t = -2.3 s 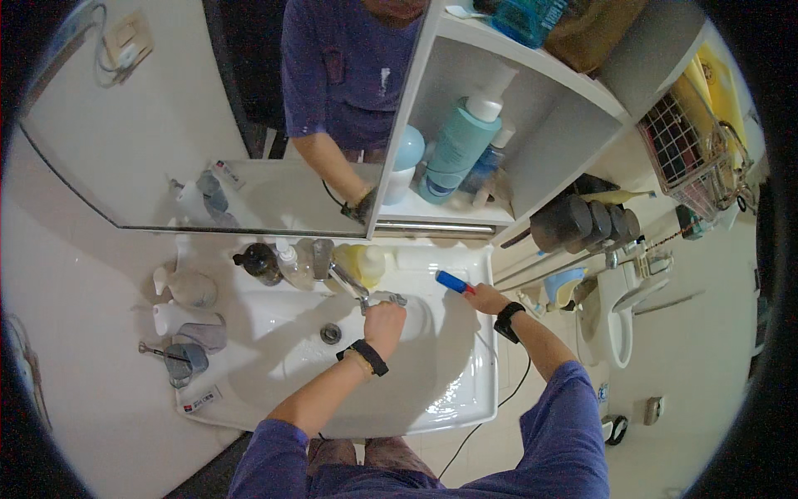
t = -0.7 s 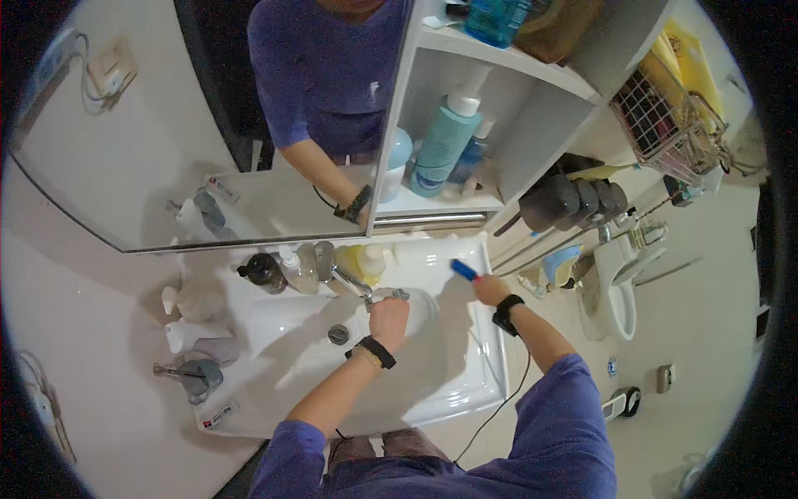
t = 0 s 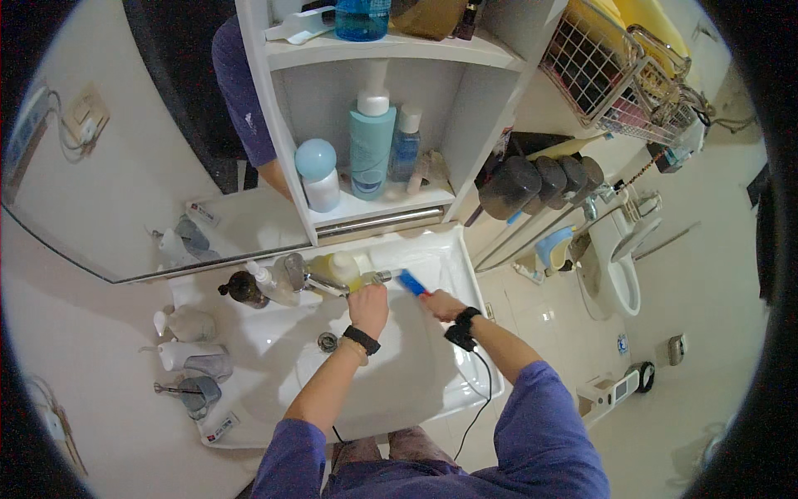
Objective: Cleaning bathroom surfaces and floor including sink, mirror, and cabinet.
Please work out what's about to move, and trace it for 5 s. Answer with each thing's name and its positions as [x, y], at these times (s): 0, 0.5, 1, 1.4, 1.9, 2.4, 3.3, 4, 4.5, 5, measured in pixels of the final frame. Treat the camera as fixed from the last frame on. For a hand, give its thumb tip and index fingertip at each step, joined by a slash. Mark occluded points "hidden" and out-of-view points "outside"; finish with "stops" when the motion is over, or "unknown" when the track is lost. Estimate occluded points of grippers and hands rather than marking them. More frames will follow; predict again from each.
blue and red scrub brush: [416, 288] [445, 289] [459, 294] [446, 296] [446, 280] [449, 294] [490, 371] [496, 384] [478, 371] [484, 381]
crumpled white wipe: hidden hidden hidden hidden hidden hidden hidden hidden [370, 343] [387, 334]
chrome swivel faucet spout: [373, 278] [378, 282] [377, 283] [376, 287] [377, 287] [377, 288] [358, 332] stops
left hand: [376, 294]/[377, 298] [379, 298]/[379, 301] [382, 299]/[379, 303] [381, 301]/[381, 306] [380, 303]/[380, 306] [380, 303]/[379, 307] [367, 358]/[365, 344] [447, 358]/[468, 348] [374, 350]/[372, 333] [385, 315]/[390, 317]
right hand: [420, 296]/[430, 311] [438, 309]/[447, 312] [457, 306]/[458, 320] [444, 303]/[448, 320] [440, 287]/[441, 304] [446, 303]/[450, 318] [488, 382]/[484, 394] [494, 395]/[486, 406] [477, 385]/[473, 394] [483, 393]/[477, 404]

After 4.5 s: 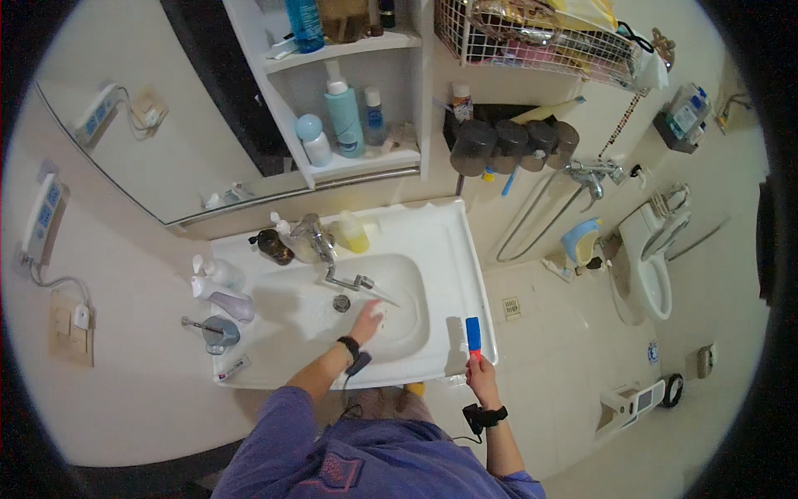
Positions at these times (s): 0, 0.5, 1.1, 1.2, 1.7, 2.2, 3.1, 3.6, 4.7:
blue and red scrub brush: [474, 342] [478, 352] [482, 349] [482, 348] [483, 349] [485, 350] [483, 346] [465, 315] [449, 248]
crumpled white wipe: [377, 308] [393, 301] [387, 303] [386, 303] [395, 293] [393, 290] [390, 300] stops
left hand: [380, 315]/[380, 299] [392, 283]/[397, 286] [386, 285]/[391, 288] [385, 287]/[391, 287] [380, 279]/[390, 280] [383, 274]/[390, 275] [385, 288]/[389, 287] [386, 295]/[390, 287] [337, 316]/[350, 312]
right hand: [472, 355]/[467, 365] [476, 364]/[471, 376] [482, 363]/[476, 374] [481, 361]/[476, 373] [482, 361]/[477, 373] [486, 362]/[481, 375] [484, 360]/[478, 372] [472, 335]/[474, 334] [390, 280]/[378, 286]

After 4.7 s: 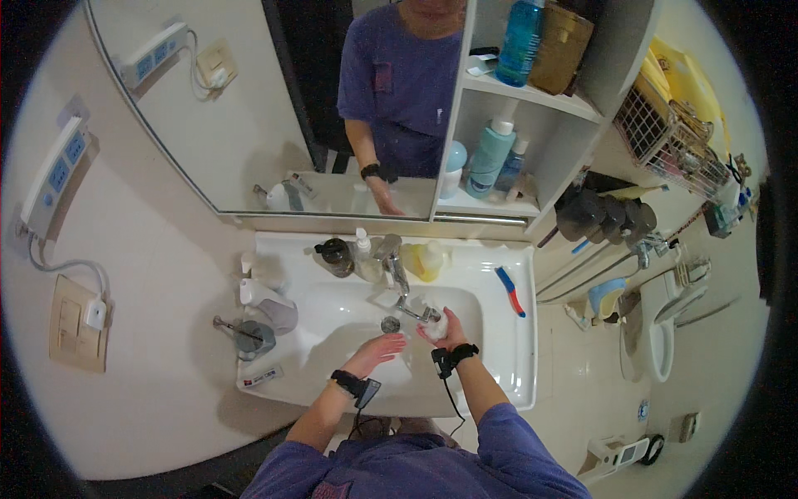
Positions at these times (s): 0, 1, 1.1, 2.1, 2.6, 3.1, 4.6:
crumpled white wipe: [435, 327] [448, 328] [445, 328] [477, 250] [439, 327] [439, 323] [391, 373]
left hand: [390, 339]/[402, 336] [352, 354]/[367, 352] [350, 354]/[365, 352] [336, 363]/[350, 359] [380, 315]/[378, 290] [376, 297]/[376, 258] [390, 380]/[389, 363]
right hand: [443, 307]/[429, 311] [453, 314]/[439, 313] [451, 314]/[437, 313] [474, 256]/[473, 256] [444, 310]/[432, 311] [448, 307]/[434, 310] [395, 381]/[400, 364]

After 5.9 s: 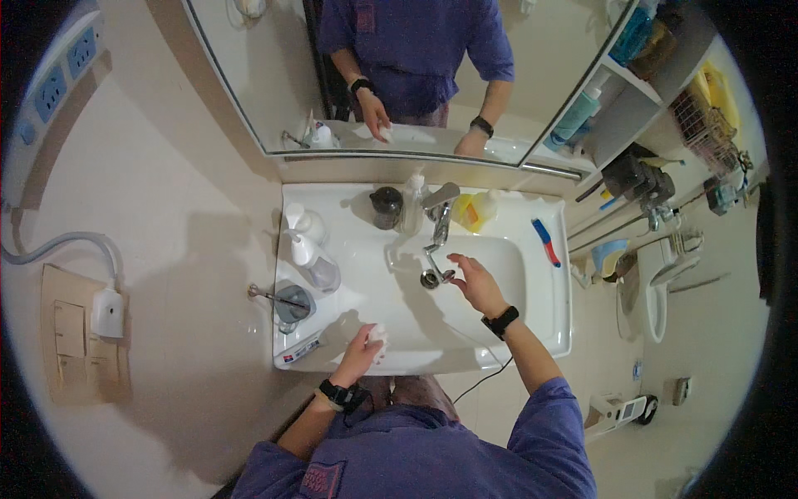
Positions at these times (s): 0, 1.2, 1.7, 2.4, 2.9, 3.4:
crumpled white wipe: [378, 336] [544, 305] [530, 350] [310, 358] [491, 375] [574, 311]
left hand: [381, 343]/[379, 328] [448, 349]/[451, 337] [410, 368]/[413, 356] [324, 435]/[327, 426] [307, 430]/[311, 423] [369, 400]/[373, 389]
right hand: [456, 279]/[454, 262] [550, 315]/[545, 309] [534, 357]/[528, 352] [321, 361]/[316, 356] [492, 374]/[493, 368] [584, 309]/[583, 294]

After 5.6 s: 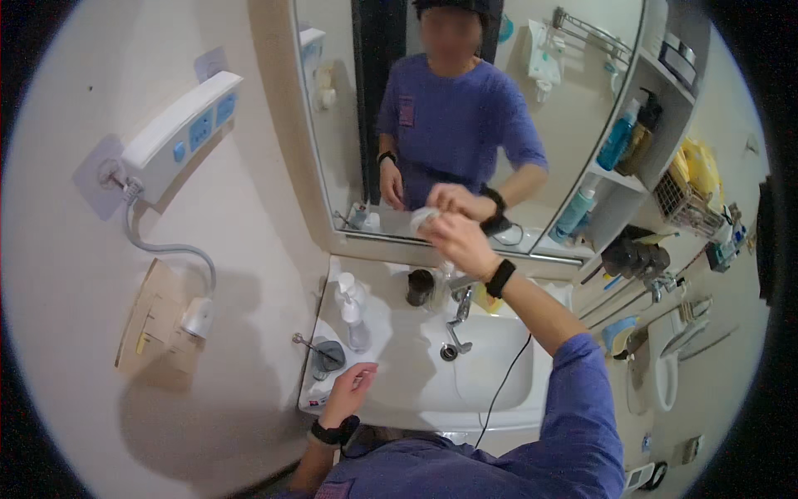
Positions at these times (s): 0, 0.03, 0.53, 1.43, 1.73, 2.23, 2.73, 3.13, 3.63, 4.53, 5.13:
crumpled white wipe: [424, 222] [422, 209] [419, 235] [366, 139] [475, 246] [571, 272] [479, 264] [385, 251] [431, 254] [564, 267] [553, 320]
left hand: [373, 374]/[375, 366] [371, 373]/[373, 364] [358, 379]/[361, 372] [359, 381]/[363, 375] [363, 380]/[366, 374] [384, 386]/[387, 382] [368, 392]/[372, 388] [338, 402]/[342, 395] [348, 388]/[352, 382] [389, 391]/[393, 384] [422, 394]/[426, 387]
right hand: [435, 241]/[425, 229] [436, 234]/[426, 222] [435, 258]/[419, 244] [382, 167]/[362, 149] [484, 264]/[475, 252] [575, 274]/[582, 262] [482, 267]/[486, 257] [388, 259]/[395, 237] [439, 261]/[439, 247] [567, 278]/[571, 263] [567, 320]/[550, 310]

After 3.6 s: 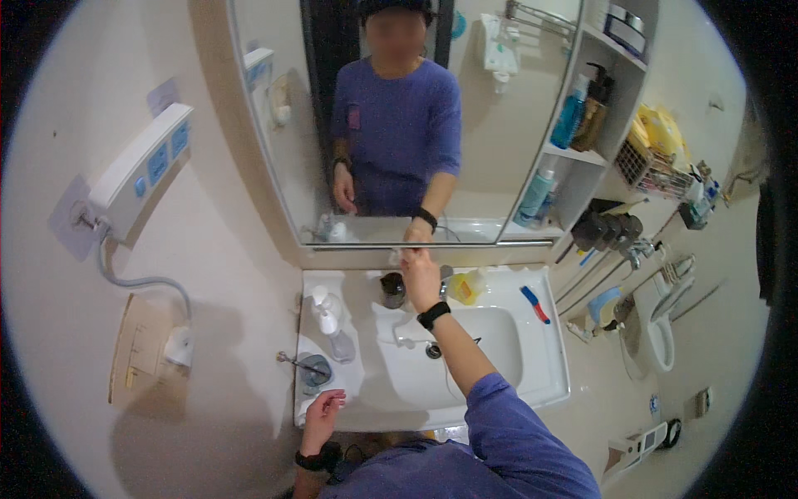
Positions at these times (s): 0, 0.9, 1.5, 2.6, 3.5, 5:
crumpled white wipe: [399, 257] [535, 250] [531, 303] [498, 173] [476, 213] outside
left hand: [338, 400]/[342, 394] [379, 397]/[382, 390] [412, 395]/[416, 387] [373, 404]/[375, 396] [386, 394]/[387, 386] [372, 398]/[374, 390]
right hand: [408, 263]/[406, 248] [540, 260]/[542, 245] [545, 300]/[527, 294] [512, 198]/[506, 178] [491, 231]/[476, 215] outside

